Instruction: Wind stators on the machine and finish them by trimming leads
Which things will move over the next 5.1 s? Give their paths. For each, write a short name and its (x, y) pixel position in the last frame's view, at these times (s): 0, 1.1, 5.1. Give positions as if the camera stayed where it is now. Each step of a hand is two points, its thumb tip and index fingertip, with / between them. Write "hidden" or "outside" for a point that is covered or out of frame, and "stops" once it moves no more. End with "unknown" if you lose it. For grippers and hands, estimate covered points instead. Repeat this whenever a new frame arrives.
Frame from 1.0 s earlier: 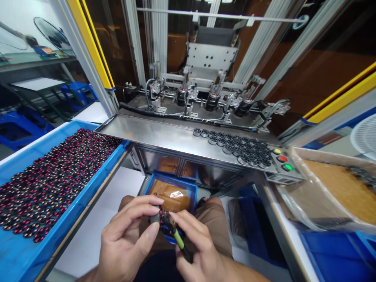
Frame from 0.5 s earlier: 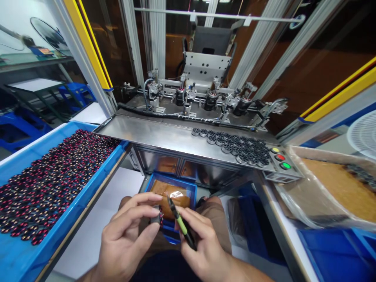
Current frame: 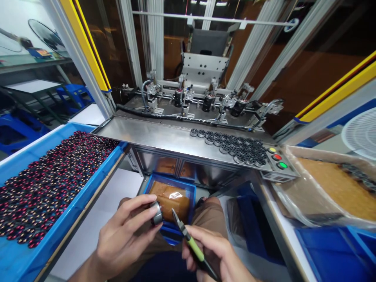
green-handled cutters: (193, 245) (181, 245) hidden
right hand: (195, 276)/(178, 229) (189, 281)/(172, 265) unknown

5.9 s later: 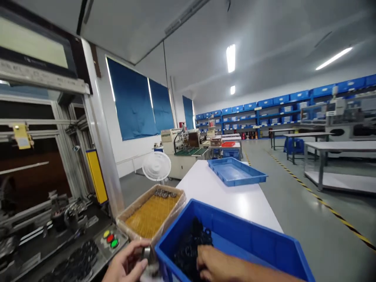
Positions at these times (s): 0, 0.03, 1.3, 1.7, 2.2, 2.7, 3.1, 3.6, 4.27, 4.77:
steel stator core: (141, 257) (141, 257) outside outside outside outside outside outside outside outside
black plastic insulator cap: hidden hidden hidden hidden hidden (208, 248) (176, 275) outside outside outside
right hand: (199, 267)/(199, 272) (198, 265)/(196, 267) outside outside (184, 239)/(185, 233) (201, 245)/(203, 241) (173, 275)/(179, 273) outside outside outside

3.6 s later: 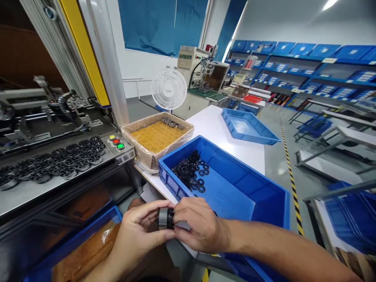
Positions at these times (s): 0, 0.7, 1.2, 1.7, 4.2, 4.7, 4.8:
black plastic insulator cap: (170, 219) (165, 221) (165, 224) (169, 222) hidden hidden hidden
steel stator core: hidden hidden hidden hidden (164, 150) (137, 214) (145, 219)
black plastic insulator cap: hidden hidden hidden hidden hidden (167, 199) (161, 219)
left hand: (175, 234)/(170, 204) (172, 240)/(166, 203) (169, 244)/(168, 207) (165, 225)/(169, 197) (167, 153)/(164, 145) (145, 231)/(142, 200) (154, 234)/(151, 203)
right hand: (174, 224)/(174, 225) (174, 227)/(166, 216) (173, 229)/(166, 220) (170, 230)/(165, 191) (202, 199)/(196, 198) (170, 200)/(170, 200) (160, 224)/(163, 222)

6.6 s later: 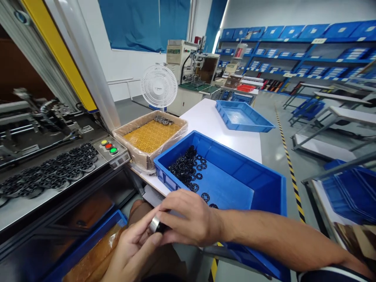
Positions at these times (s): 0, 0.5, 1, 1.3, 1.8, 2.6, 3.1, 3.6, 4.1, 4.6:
steel stator core: (154, 225) (139, 213) (128, 213) (142, 220) (147, 225) (57, 204) hidden hidden hidden hidden
black plastic insulator cap: (160, 228) (134, 217) (123, 215) (136, 222) (142, 227) hidden hidden hidden hidden hidden
black plastic insulator cap: hidden hidden (194, 161) (159, 218) (154, 225) hidden hidden hidden hidden hidden
left hand: (160, 231)/(161, 205) (148, 217)/(148, 197) (138, 222)/(137, 196) (156, 234)/(149, 202) (163, 242)/(154, 209) (59, 209)/(56, 198) (12, 204)/(16, 199) (114, 142)/(113, 133) (169, 125)/(168, 121) (172, 126)/(170, 124)
right hand: (160, 234)/(160, 207) (195, 175)/(196, 171) (191, 164)/(191, 161) (162, 219)/(161, 218) (162, 226)/(154, 217) (171, 201)/(164, 190) unknown

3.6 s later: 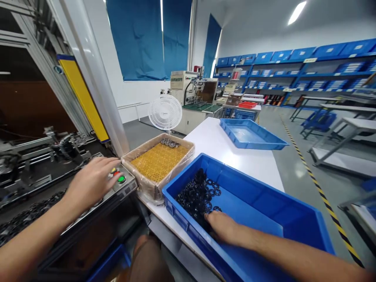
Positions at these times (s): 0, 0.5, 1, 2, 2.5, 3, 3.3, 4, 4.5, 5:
steel stator core: hidden hidden (176, 149) outside outside outside (145, 247) (131, 276) outside outside
black plastic insulator cap: hidden hidden hidden outside outside outside (147, 256) (123, 281) outside hidden
black plastic insulator cap: hidden hidden hidden hidden hidden hidden hidden (206, 178) outside outside
left hand: (123, 173)/(122, 163) (175, 149)/(175, 144) (179, 151)/(177, 149) outside outside/(163, 280) outside/(164, 261) (144, 263)/(148, 235) outside/(141, 251) outside/(166, 270) outside/(163, 270)
right hand: (216, 235)/(210, 229) (211, 230)/(214, 234) (212, 228)/(206, 228) outside outside outside/(163, 262) (209, 186)/(210, 181) (207, 180)/(206, 177) outside outside

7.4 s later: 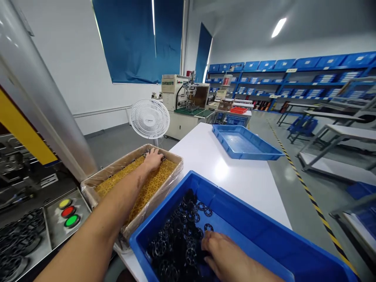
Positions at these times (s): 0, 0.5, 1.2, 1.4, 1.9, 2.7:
left hand: (164, 162)/(163, 156) (163, 178)/(162, 170) unknown

